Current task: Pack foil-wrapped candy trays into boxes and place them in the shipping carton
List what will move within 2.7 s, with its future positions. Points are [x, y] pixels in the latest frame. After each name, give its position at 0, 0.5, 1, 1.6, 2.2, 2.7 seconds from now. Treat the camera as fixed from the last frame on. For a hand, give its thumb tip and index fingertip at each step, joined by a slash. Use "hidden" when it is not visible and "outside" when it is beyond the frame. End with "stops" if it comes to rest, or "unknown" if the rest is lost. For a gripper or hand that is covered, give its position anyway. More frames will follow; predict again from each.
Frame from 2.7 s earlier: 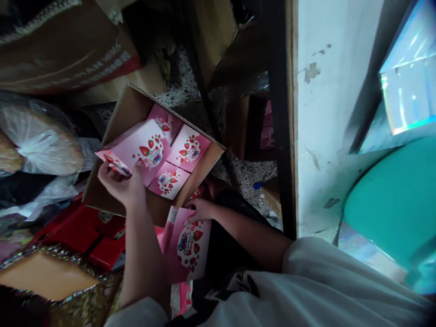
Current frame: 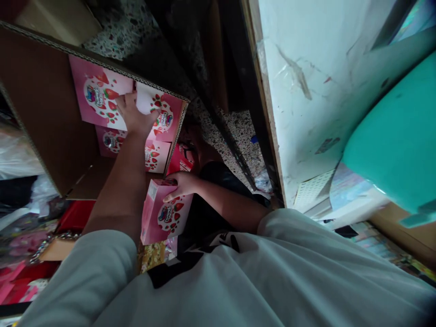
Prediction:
pink strawberry candy box: [166, 212] [163, 209] [162, 211] [163, 210] [170, 211] [174, 211]

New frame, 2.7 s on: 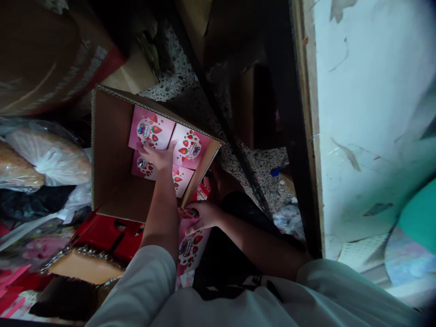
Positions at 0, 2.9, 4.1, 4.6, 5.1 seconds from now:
pink strawberry candy box: [151, 130] hidden [153, 134] [145, 146] [150, 133]
pink strawberry candy box: [192, 243] [187, 237] [190, 236] [175, 237] [202, 231]
right hand: [188, 235]/[185, 215] [194, 237]/[186, 214] [194, 236]/[189, 216] [194, 227]/[193, 217] [195, 232]/[191, 215]

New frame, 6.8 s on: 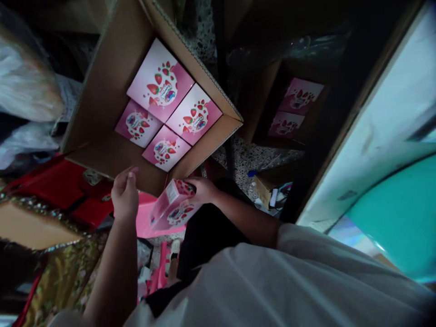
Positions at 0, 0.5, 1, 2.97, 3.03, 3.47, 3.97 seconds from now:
pink strawberry candy box: [174, 206] [167, 215] [120, 154] [120, 135] [111, 131] [115, 134] [126, 129]
left hand: [132, 172]/[135, 168] [143, 226]/[144, 205] [98, 162]/[100, 151] [124, 147]/[118, 148] [117, 142]/[102, 144] [130, 147]/[118, 148] [142, 144]/[126, 135]
right hand: [181, 205]/[180, 184] [183, 189]/[187, 182] [124, 126]/[134, 118] [138, 117]/[152, 126] [138, 118]/[151, 126] [144, 123]/[151, 123] [143, 114]/[148, 108]

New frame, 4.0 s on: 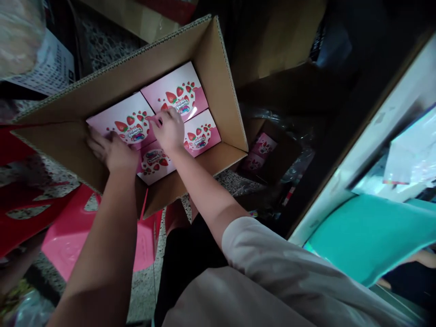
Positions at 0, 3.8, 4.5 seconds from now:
left hand: [134, 146]/[116, 131] [148, 170]/[132, 169] [164, 181]/[141, 165]
right hand: [150, 116]/[155, 112] [166, 158]/[165, 141] [166, 153]/[173, 143]

